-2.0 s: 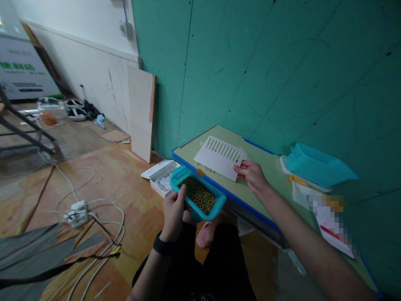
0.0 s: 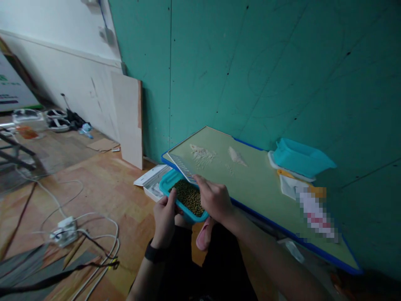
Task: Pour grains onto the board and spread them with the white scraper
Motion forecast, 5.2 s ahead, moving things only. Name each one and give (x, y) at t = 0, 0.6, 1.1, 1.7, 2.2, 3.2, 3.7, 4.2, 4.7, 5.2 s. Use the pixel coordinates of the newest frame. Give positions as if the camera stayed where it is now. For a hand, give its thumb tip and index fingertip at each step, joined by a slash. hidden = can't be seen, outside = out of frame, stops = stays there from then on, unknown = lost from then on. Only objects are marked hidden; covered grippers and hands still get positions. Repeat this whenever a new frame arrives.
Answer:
white slotted scraper: (184, 169) (224, 159) (214, 150) (204, 141) (201, 140) (199, 142) (197, 144) (196, 145) (194, 146) (193, 147)
teal container of green beans: (185, 196) (189, 197) (187, 196) (170, 191) (173, 187) (175, 189) stops
left hand: (175, 191)/(178, 205) (175, 190)/(177, 205) (174, 191)/(176, 206) (155, 185)/(157, 197) (159, 178)/(158, 190) (162, 179)/(160, 192) stops
right hand: (203, 187)/(192, 176) (238, 176)/(232, 169) unknown

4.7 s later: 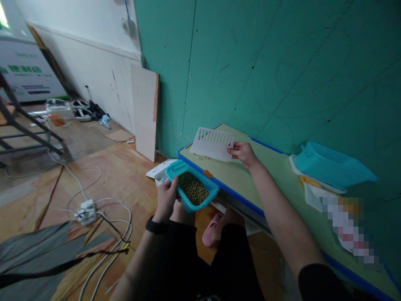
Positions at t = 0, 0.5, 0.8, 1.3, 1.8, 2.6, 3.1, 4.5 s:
white slotted scraper: (212, 144) (211, 145) (211, 147) (213, 150) (220, 162) (233, 160) stops
right hand: (225, 151)/(225, 146) (224, 152)/(224, 147) (224, 153)/(223, 148) (226, 158)/(226, 153) (233, 174)/(232, 169) (245, 171)/(245, 167) stops

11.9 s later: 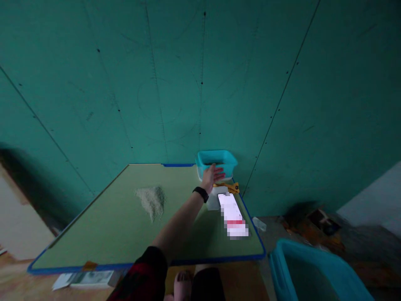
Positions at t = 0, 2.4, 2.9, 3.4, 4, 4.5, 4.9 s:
white slotted scraper: hidden (163, 169) (147, 180) (145, 193) (137, 192) (162, 187) (152, 195)
teal container of white rice: hidden hidden hidden outside outside (130, 299) (136, 296)

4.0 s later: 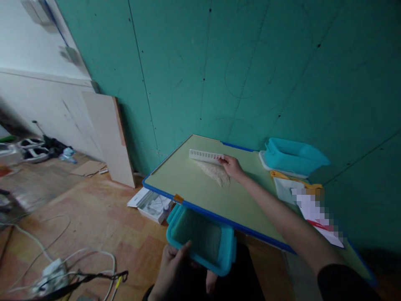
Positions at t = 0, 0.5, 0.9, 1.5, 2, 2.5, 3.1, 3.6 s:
white slotted scraper: (206, 157) (230, 160) (223, 164) (259, 190) (232, 176) (219, 172) (226, 183) (239, 196)
left hand: (192, 241)/(194, 267) (198, 241)/(203, 262) (199, 241)/(204, 263) (193, 236)/(200, 255) (192, 236)/(196, 254) (190, 230)/(191, 248) (187, 231)/(186, 251) (189, 231)/(193, 249)
right hand: (217, 159)/(215, 159) (242, 166)/(239, 166) (236, 171)/(232, 171) (279, 198)/(274, 196) (246, 179)/(245, 180) (231, 172)/(232, 174) (240, 184)/(242, 185) (255, 198)/(254, 199)

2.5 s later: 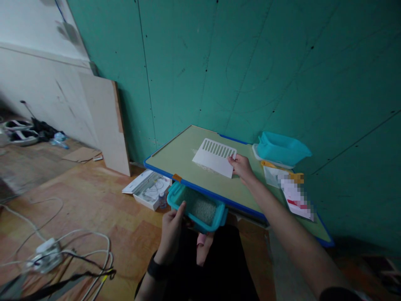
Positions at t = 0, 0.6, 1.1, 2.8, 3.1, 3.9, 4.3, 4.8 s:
white slotted scraper: (215, 157) (221, 166) (232, 177) (228, 163) (257, 175) (214, 154) (206, 162) (238, 172)
teal container of white rice: (197, 207) (194, 207) (196, 207) (189, 205) stops
left hand: (187, 203)/(187, 219) (184, 203)/(183, 220) (185, 204)/(188, 219) (178, 201)/(178, 219) (179, 202)/(180, 219) stops
right hand: (226, 157)/(227, 160) (233, 167)/(235, 169) (246, 178)/(245, 180) (241, 167)/(241, 168) (271, 180)/(269, 178) (225, 156)/(226, 159) (219, 163)/(220, 167) (250, 173)/(251, 176)

